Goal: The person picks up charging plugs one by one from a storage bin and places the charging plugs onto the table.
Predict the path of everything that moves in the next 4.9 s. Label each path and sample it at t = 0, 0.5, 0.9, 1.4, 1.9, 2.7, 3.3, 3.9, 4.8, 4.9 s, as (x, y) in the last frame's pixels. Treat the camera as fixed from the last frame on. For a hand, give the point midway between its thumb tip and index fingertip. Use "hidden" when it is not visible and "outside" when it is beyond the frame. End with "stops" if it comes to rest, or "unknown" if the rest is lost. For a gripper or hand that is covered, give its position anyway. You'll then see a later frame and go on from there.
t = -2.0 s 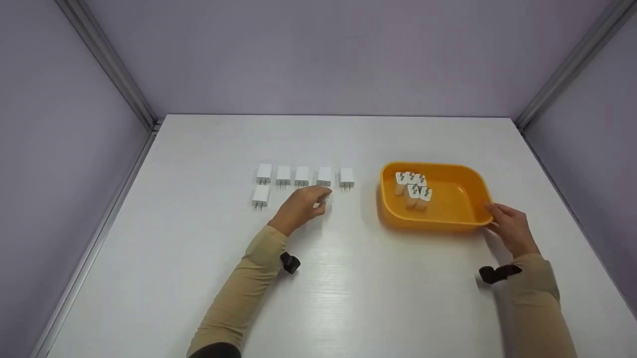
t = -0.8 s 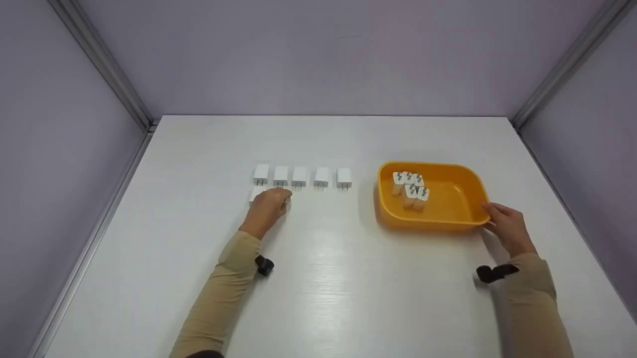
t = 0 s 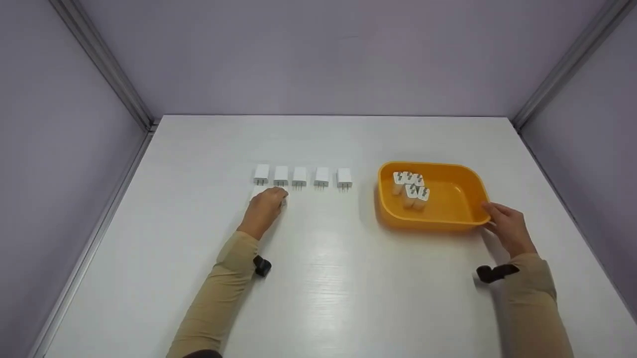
white charging plug: (398, 181) (398, 181) (398, 181) (398, 181) (398, 181) (398, 181) (398, 181) (398, 181) (398, 181) (385, 182)
left hand: (285, 198) (285, 198) (286, 199) (293, 200) (303, 201) (324, 202) (349, 203) (368, 209) (387, 195) (386, 193)

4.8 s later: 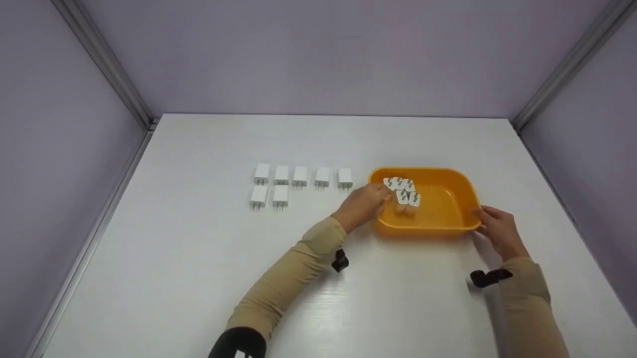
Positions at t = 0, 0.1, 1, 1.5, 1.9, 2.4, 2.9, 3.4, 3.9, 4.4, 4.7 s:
left hand: (388, 195) (387, 193) (385, 185) (381, 187) (378, 188) (383, 196) (383, 192) (382, 190) (378, 187) (377, 182) unknown

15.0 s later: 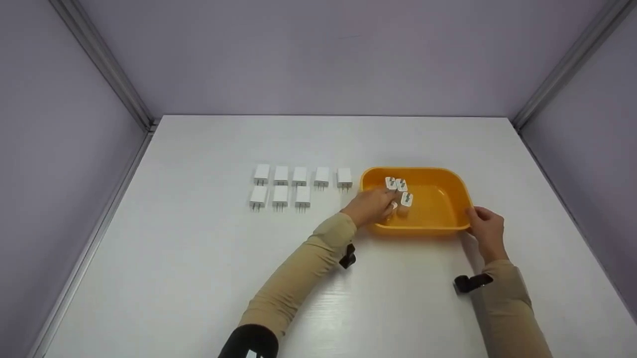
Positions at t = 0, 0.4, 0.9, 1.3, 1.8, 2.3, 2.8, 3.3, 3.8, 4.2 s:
white charging plug: (393, 206) (393, 206) (393, 206) (392, 204) (390, 200) (387, 195) (381, 190) (374, 185) (361, 182) (345, 186)
left hand: (396, 200) (395, 206) (396, 206) (397, 202) (394, 199) (389, 194) (385, 190) (377, 184) (363, 182) (352, 186)

